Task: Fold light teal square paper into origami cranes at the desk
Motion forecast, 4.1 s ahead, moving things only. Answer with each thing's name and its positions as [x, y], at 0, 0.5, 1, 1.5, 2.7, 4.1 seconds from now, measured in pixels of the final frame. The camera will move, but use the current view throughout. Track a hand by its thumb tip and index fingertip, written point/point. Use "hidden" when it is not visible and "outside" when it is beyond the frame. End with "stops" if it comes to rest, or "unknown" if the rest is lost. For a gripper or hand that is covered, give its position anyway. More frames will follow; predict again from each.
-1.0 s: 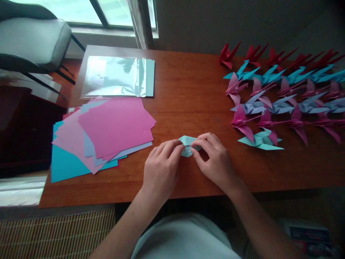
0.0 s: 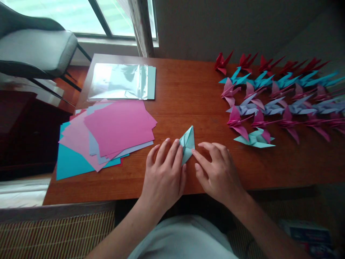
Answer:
left hand: [183, 166]/[185, 148] [176, 157]/[183, 145] [180, 160]/[186, 152] [179, 161]/[183, 155] [180, 156]/[183, 154] [178, 153]/[182, 154]
right hand: [197, 164]/[192, 151] [188, 168]/[180, 158] [193, 156]/[186, 153] [192, 156]/[187, 156] [189, 154]/[187, 156] [190, 153]/[188, 155]

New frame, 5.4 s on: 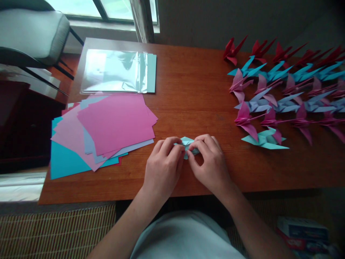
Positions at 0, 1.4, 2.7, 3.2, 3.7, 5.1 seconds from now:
light teal folded origami paper: [186, 146] [186, 148] [189, 159] [189, 160] [188, 151] [189, 148]
left hand: [183, 151]/[185, 153] [176, 155]/[187, 147] [177, 165]/[187, 159] [180, 156]/[184, 152] [179, 166]/[192, 156] [185, 158]/[187, 157]
right hand: [191, 151]/[191, 153] [194, 151]/[191, 147] [196, 157]/[188, 156] [199, 156]/[194, 155] [195, 145]/[192, 142] [196, 156]/[193, 157]

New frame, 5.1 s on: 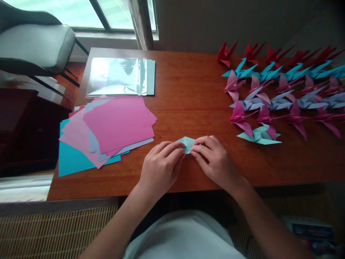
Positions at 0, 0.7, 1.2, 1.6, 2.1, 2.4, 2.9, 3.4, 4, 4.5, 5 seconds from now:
left hand: [183, 155]/[185, 154] [183, 152]/[184, 153] [183, 150]/[184, 152] [183, 151]/[185, 152] [183, 151]/[185, 152] [183, 151]/[185, 152] [176, 153]/[185, 149] [182, 168]/[194, 160] [186, 170]/[188, 151] [180, 169]/[186, 157] [183, 165]/[188, 156]
right hand: [194, 152]/[191, 154] [194, 151]/[193, 153] [195, 150]/[193, 153] [195, 151]/[193, 152] [192, 150]/[193, 153] [198, 151]/[192, 150] [201, 151]/[192, 151] [201, 151]/[187, 142] [196, 165]/[190, 153] [189, 170]/[181, 162] [195, 160]/[187, 157]

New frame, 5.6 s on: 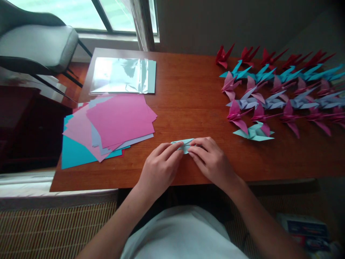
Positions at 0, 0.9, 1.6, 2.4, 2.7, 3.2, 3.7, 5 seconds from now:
left hand: [180, 157]/[185, 151] [180, 149]/[185, 149] [181, 149]/[186, 149] [181, 148]/[185, 145] [181, 149]/[185, 145] [182, 149]/[186, 146] [181, 149]/[186, 146] [179, 167]/[190, 156]
right hand: [192, 153]/[188, 153] [191, 148]/[190, 151] [191, 147]/[190, 150] [191, 148]/[190, 149] [191, 148]/[190, 149] [194, 149]/[189, 148] [196, 148]/[190, 148] [191, 143]/[186, 141]

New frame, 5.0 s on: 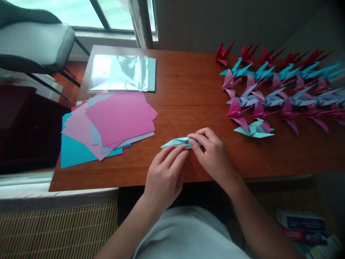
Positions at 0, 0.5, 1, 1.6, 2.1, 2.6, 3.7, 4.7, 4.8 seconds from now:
light teal folded origami paper: [183, 143] [182, 145] [187, 144] [187, 143] [184, 136] [183, 135] stops
left hand: [180, 164]/[191, 153] [193, 174]/[193, 156] [174, 158]/[176, 143] [188, 148]/[185, 156] [186, 143]/[186, 147] [186, 145]/[188, 147] [182, 148]/[190, 142] [185, 147]/[191, 145] [184, 147]/[191, 146]
right hand: [192, 141]/[187, 139] [187, 138]/[185, 141] [190, 143]/[190, 140] [190, 144]/[189, 146] [194, 139]/[191, 132] [194, 139]/[193, 141] [188, 143]/[186, 144] [189, 144]/[187, 141] [189, 144]/[187, 141]

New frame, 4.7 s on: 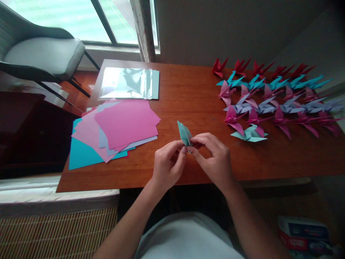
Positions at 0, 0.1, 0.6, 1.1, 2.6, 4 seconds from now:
light teal folded origami paper: [185, 136] [185, 136] [185, 136] [187, 140] [188, 142] [189, 149]
right hand: [190, 147]/[189, 144] [190, 147]/[189, 144] [191, 147]/[189, 145] [194, 146]/[192, 146] [190, 149]/[188, 146] [189, 151]/[189, 152]

